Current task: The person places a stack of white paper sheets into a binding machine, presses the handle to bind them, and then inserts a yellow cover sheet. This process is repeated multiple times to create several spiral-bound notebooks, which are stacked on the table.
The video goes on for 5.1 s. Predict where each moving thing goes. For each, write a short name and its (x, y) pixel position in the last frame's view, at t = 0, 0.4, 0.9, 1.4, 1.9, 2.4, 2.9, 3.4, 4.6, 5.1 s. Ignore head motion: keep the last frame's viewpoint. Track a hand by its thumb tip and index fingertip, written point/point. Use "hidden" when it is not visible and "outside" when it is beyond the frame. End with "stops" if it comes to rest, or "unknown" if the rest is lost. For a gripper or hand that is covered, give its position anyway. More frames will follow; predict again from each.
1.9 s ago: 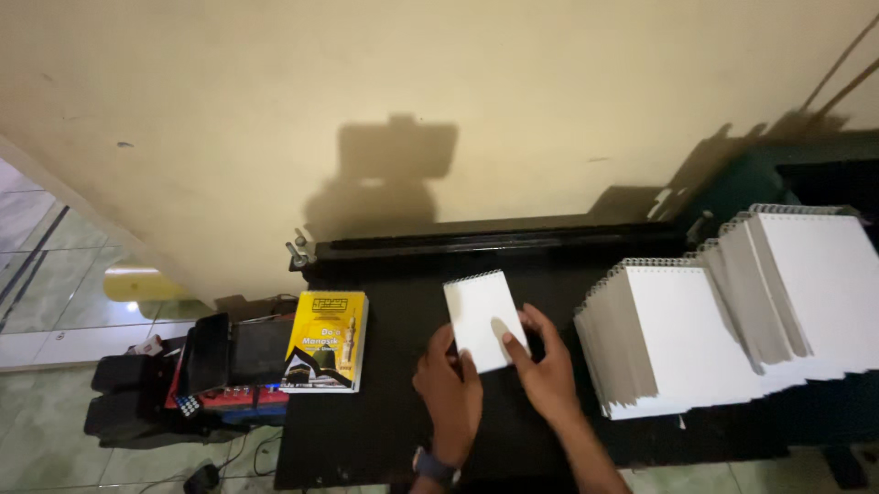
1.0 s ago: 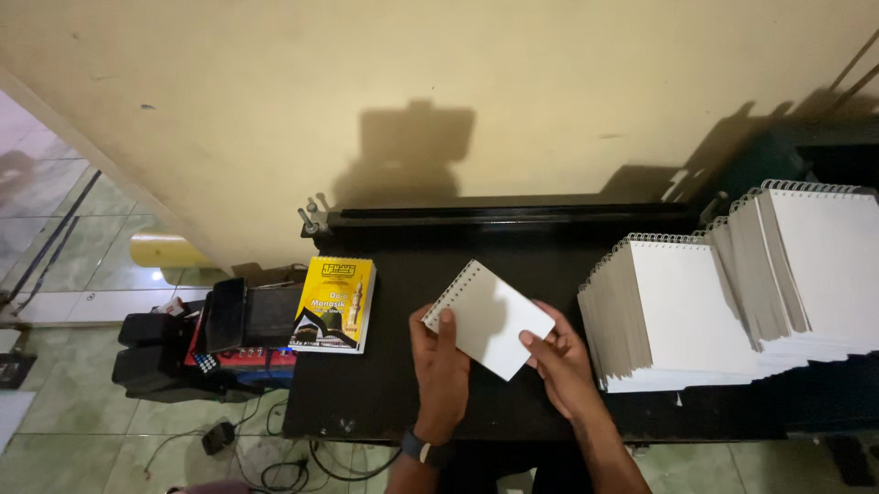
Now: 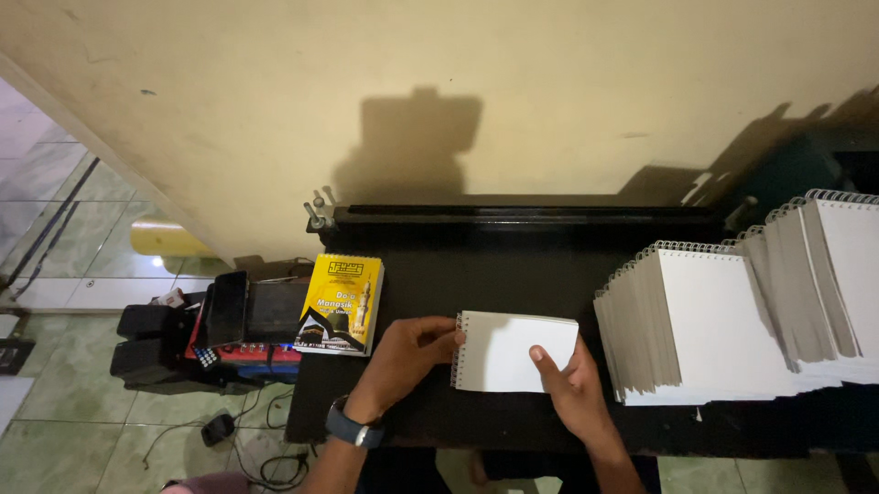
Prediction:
spiral notebook with yellow cover and white inside: (514, 353) (513, 351) (511, 356) (511, 350) (511, 356) (512, 355) (510, 360) (511, 356) (529, 335) (490, 376)
left hand: (464, 339)/(473, 339) (462, 337)/(476, 327) (467, 338)/(459, 339) (465, 326)/(476, 321) (473, 336)/(470, 336) (469, 331)/(476, 330) (475, 336)/(459, 341) (472, 349)/(459, 352) (476, 344)/(459, 314) (461, 334)/(491, 312)
right hand: (537, 350)/(541, 324) (534, 349)/(540, 324) (532, 351)/(538, 324) (533, 348)/(540, 322) (528, 355)/(534, 340) (528, 353)/(538, 342) (525, 358)/(538, 354) (526, 355)/(538, 349) (550, 352)/(565, 347) (498, 447)/(486, 397)

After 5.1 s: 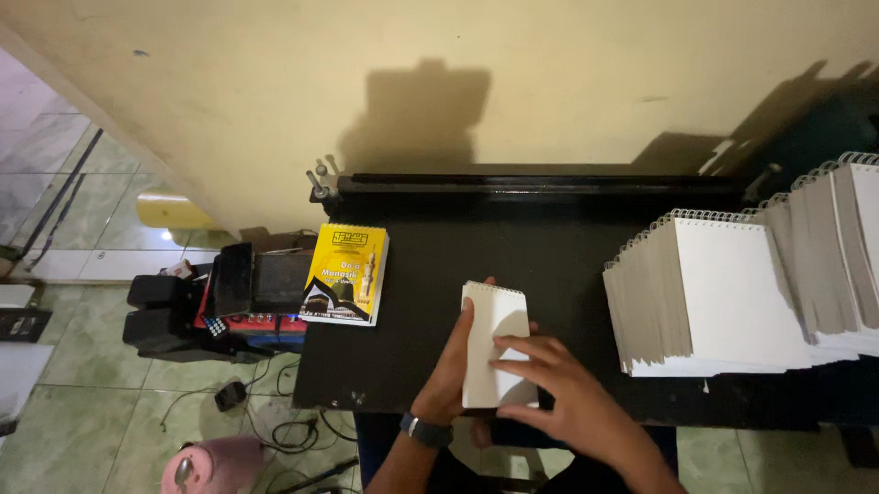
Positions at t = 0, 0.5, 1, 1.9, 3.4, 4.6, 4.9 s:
spiral notebook with yellow cover and white inside: (496, 346) (493, 352) (504, 357) (522, 345) (338, 271) stops
left hand: (466, 303)/(497, 282) (451, 305)/(505, 294) (468, 329)/(496, 310) (510, 356)/(500, 317) (331, 275)/(286, 248) (379, 282)/(319, 237) (379, 284)/(327, 238)
right hand: (503, 415)/(491, 365) (558, 318)/(546, 296) (509, 311)/(512, 295) (522, 360)/(516, 322) (517, 341)/(519, 316) (516, 344)/(516, 322) (603, 354)/(636, 336)

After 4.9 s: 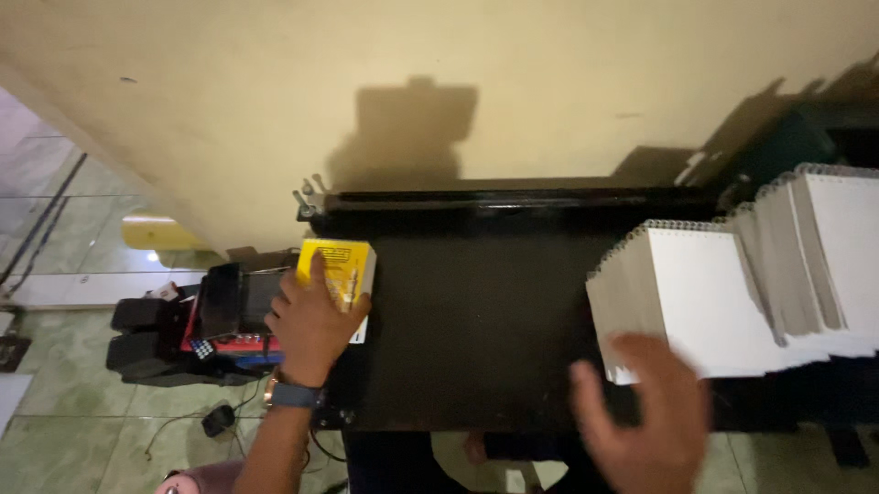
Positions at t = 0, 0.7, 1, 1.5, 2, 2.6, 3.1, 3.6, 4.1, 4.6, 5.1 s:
spiral notebook with yellow cover and white inside: (706, 299) (579, 379) (502, 373) (502, 389) (495, 371) (492, 262) (492, 259) (492, 248) stops
left hand: (367, 299)/(315, 255) (514, 354)/(512, 318) (492, 354)/(488, 334) (495, 366)/(496, 346) (491, 347)/(489, 331) (507, 306)/(474, 253) (497, 304)/(490, 270) (490, 288)/(487, 253) (495, 292)/(484, 251) (481, 287)/(478, 268) (477, 291)/(471, 271)
right hand: (586, 363)/(616, 344) (603, 416)/(614, 391) (547, 374)/(563, 338) (501, 343)/(492, 339) (519, 326)/(510, 314) (501, 224)/(498, 218) (497, 251)/(491, 228) (500, 267)/(489, 227) (508, 286)/(499, 262) (507, 288)/(507, 268) (510, 289)/(509, 271)

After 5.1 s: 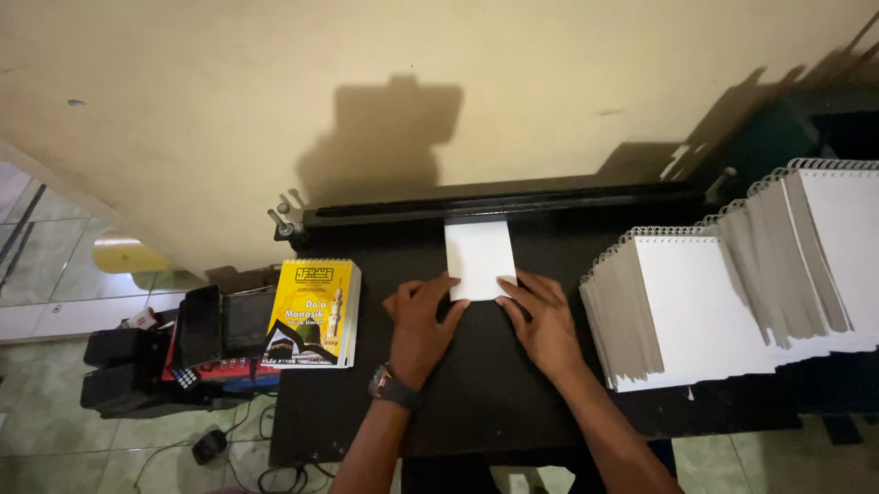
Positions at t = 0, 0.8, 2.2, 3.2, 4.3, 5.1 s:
spiral notebook with yellow cover and white inside: (479, 259) (478, 258) (477, 255) (478, 255) (481, 349) (496, 339)
left hand: (466, 303)/(457, 284) (465, 301)/(463, 277) (464, 296)/(460, 270) (467, 300)/(463, 263) (455, 334)/(453, 318) (441, 328)/(456, 324)
right hand: (499, 299)/(497, 281) (498, 300)/(496, 281) (502, 302)/(499, 277) (496, 304)/(499, 273) (513, 337)/(521, 294) (516, 343)/(517, 311)

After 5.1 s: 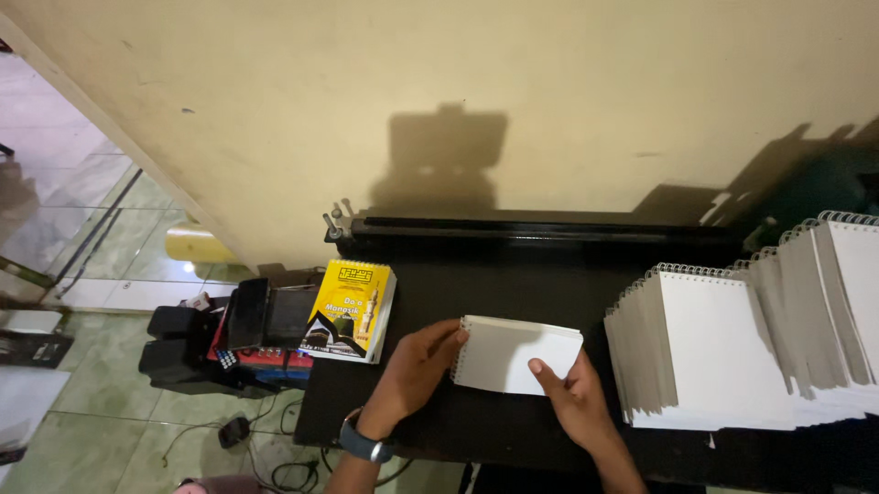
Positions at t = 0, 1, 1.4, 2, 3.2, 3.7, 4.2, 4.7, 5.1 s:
spiral notebook with yellow cover and white inside: (516, 355) (513, 361) (514, 358) (511, 361) (515, 355) (522, 347) (494, 379) (485, 386) (491, 400)
left hand: (466, 335)/(480, 335) (474, 337)/(461, 342) (462, 336)/(473, 335) (466, 350)/(463, 353) (471, 366)/(456, 369) (473, 364)/(464, 361) (474, 359)/(526, 361) (452, 364)/(510, 356) (472, 388)/(517, 376)
right hand: (535, 362)/(540, 333) (530, 365)/(545, 338) (531, 363)/(542, 336) (529, 362)/(539, 333) (532, 357)/(543, 328) (544, 354)/(553, 328) (504, 452)/(504, 399) (565, 360)/(566, 332) (519, 343)/(510, 324)

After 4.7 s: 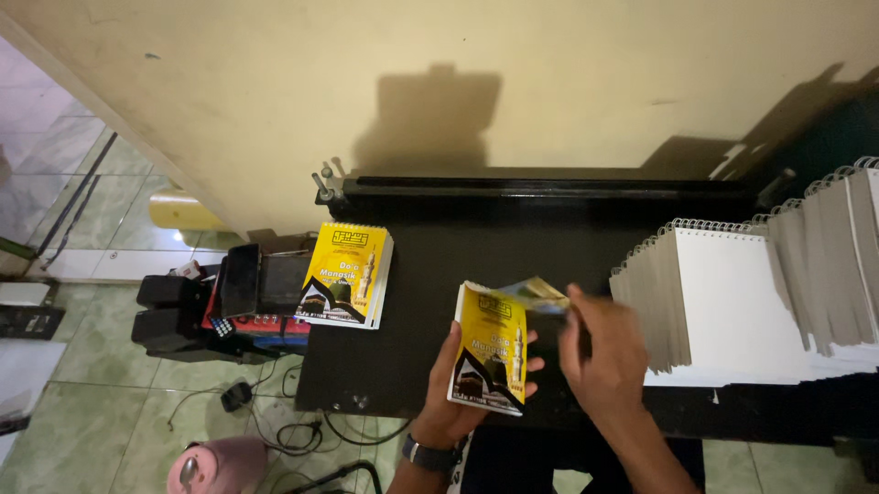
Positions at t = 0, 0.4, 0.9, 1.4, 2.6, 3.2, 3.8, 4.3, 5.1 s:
spiral notebook with yellow cover and white inside: (490, 349) (497, 363) (532, 346) (512, 344) (346, 272) (348, 272) (347, 270) (340, 273) (340, 273)
white spiral notebook: (735, 303) (735, 303) (735, 303) (735, 303) (735, 303) (735, 303) (735, 303) (687, 347) (518, 379)
left hand: (455, 326)/(515, 318) (476, 351)/(522, 338) (488, 358)/(453, 308) (497, 352)/(484, 326) (381, 279)/(314, 222) (384, 277)/(319, 223) (391, 277)/(314, 215) (522, 327)/(511, 285) (515, 339)/(514, 329)
right hand: (572, 320)/(575, 292) (525, 304)/(516, 284) (536, 355)/(528, 329) (512, 352)/(520, 332) (509, 350)/(508, 328) (508, 350)/(506, 329) (661, 337)/(691, 311) (658, 394)/(665, 344) (513, 312)/(498, 320)

